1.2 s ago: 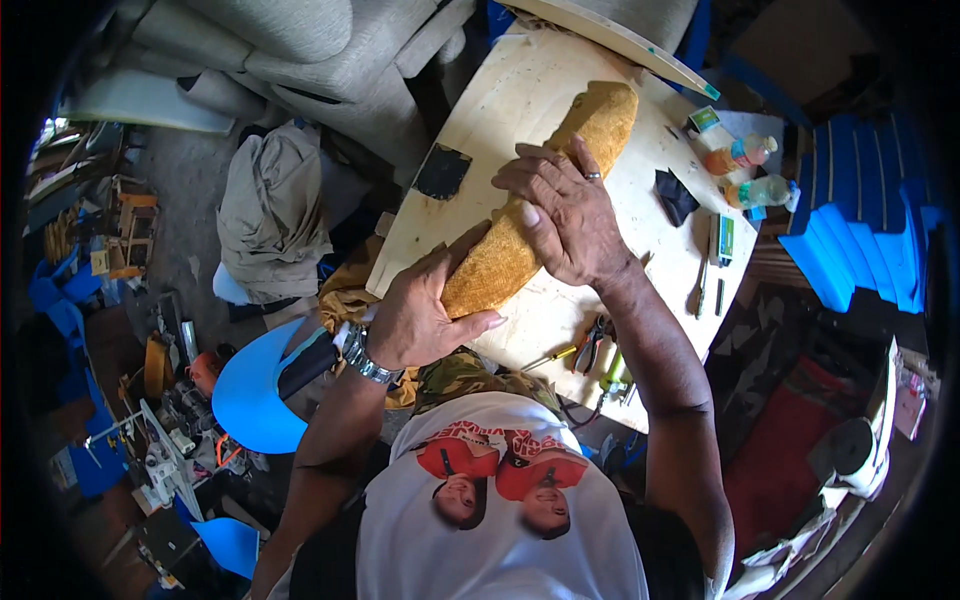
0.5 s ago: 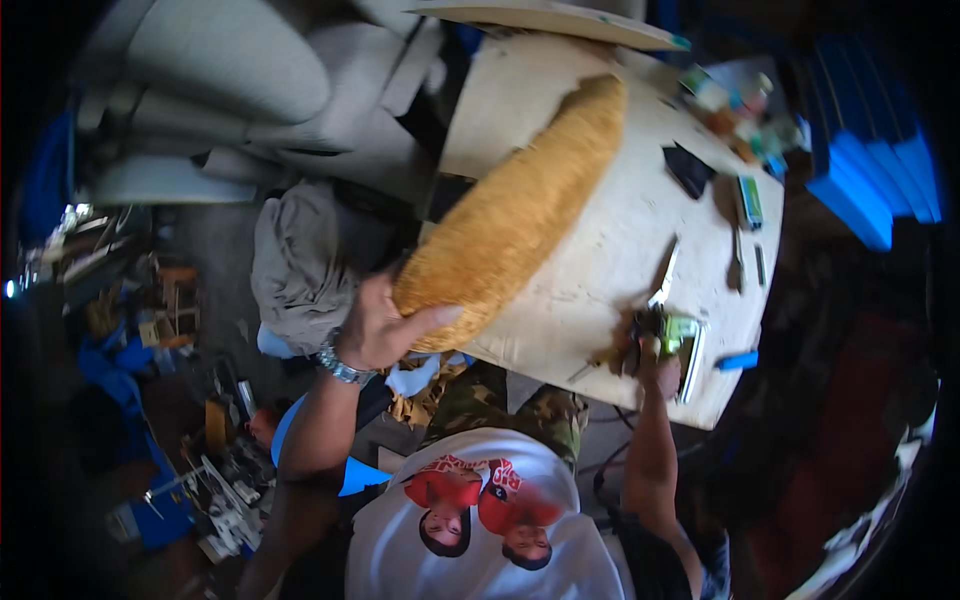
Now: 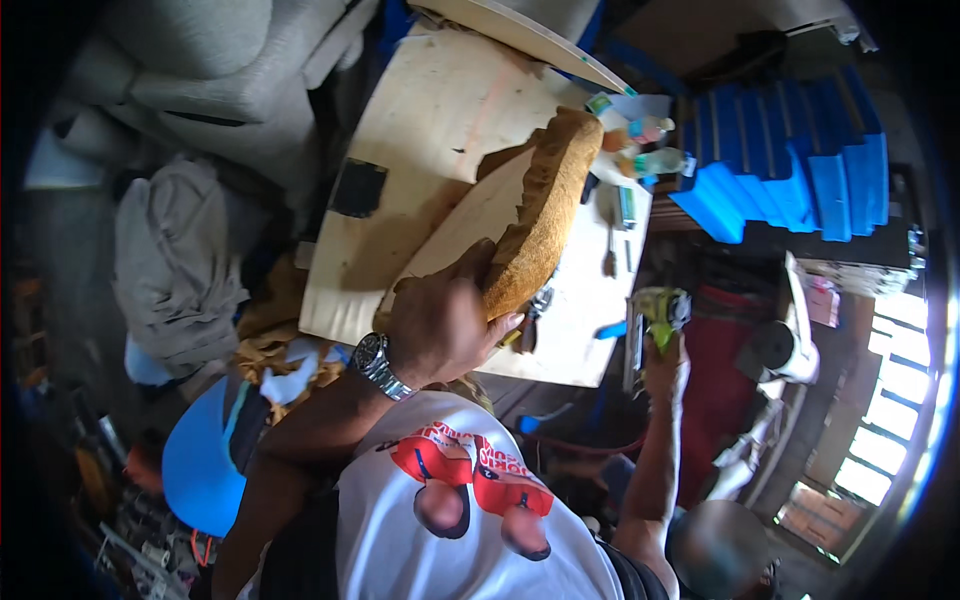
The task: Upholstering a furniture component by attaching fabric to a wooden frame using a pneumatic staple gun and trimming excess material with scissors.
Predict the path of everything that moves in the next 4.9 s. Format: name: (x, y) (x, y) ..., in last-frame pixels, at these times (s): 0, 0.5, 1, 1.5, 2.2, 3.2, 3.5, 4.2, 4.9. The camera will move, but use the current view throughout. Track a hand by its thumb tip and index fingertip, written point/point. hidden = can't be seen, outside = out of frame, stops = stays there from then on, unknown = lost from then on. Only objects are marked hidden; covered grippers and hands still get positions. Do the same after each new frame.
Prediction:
wooden panel covered in golden fabric: (507, 225) (453, 235) (433, 241) (437, 244) (599, 273) (563, 278) (591, 281) (583, 262) (580, 255)
green pneumatic staple gun: (657, 318) (585, 154) (486, 154) (505, 166) (577, 306) (613, 321) (613, 321) (549, 293) (649, 292)
left hand: (511, 314)/(491, 245) (515, 324)/(491, 249) (502, 319)/(483, 244) (498, 319)/(475, 253) (558, 377)/(542, 310) (586, 267)/(554, 284) (579, 265)/(554, 278) (563, 262)/(546, 280) (575, 262)/(548, 281)
right hand: (647, 339)/(664, 329) (631, 215)/(634, 122) (545, 196)/(561, 109) (578, 195)/(571, 132) (553, 321)/(573, 300) (581, 285)/(552, 256) (592, 337)/(623, 288) (533, 305)/(547, 305) (638, 312)/(654, 299)

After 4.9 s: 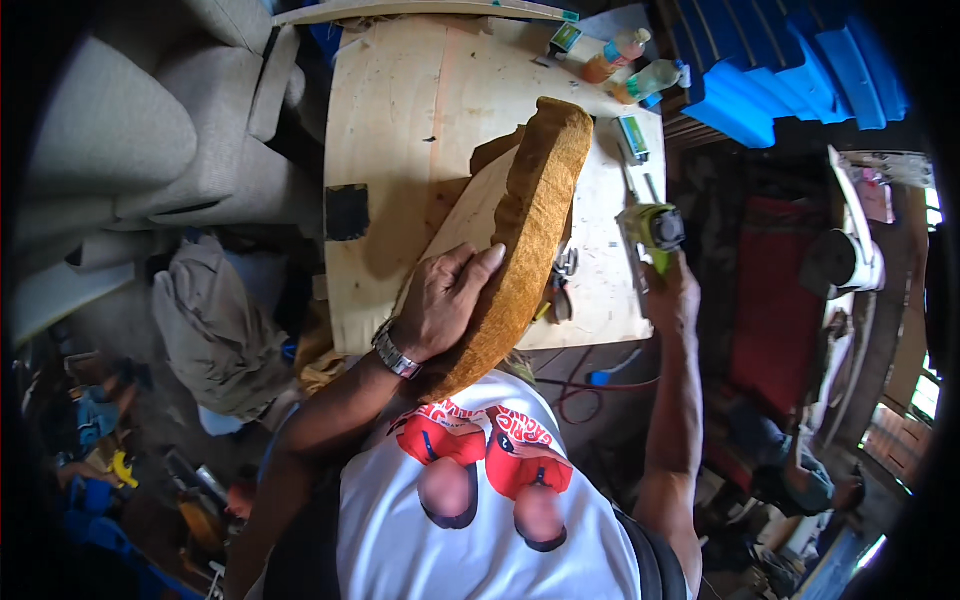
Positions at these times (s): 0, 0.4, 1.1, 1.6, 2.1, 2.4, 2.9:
wooden panel covered in golden fabric: (507, 240) (456, 245) (433, 261) (435, 260) (443, 264) (543, 260) (563, 239)
green pneumatic staple gun: (653, 237) (649, 157) (445, 210) (431, 229) (528, 222) (691, 260) (585, 284)
left hand: (496, 254)/(477, 282) (501, 256)/(486, 274) (496, 265)/(485, 268) (501, 278)/(488, 238) (473, 253)/(468, 244) (532, 371)/(538, 303) (565, 252)/(583, 205)
right hand: (645, 264)/(662, 244) (666, 240)/(688, 140) (531, 227)/(531, 153) (519, 250)/(525, 185) (605, 274)/(601, 191) (676, 307)/(684, 270) (578, 306)/(602, 284)

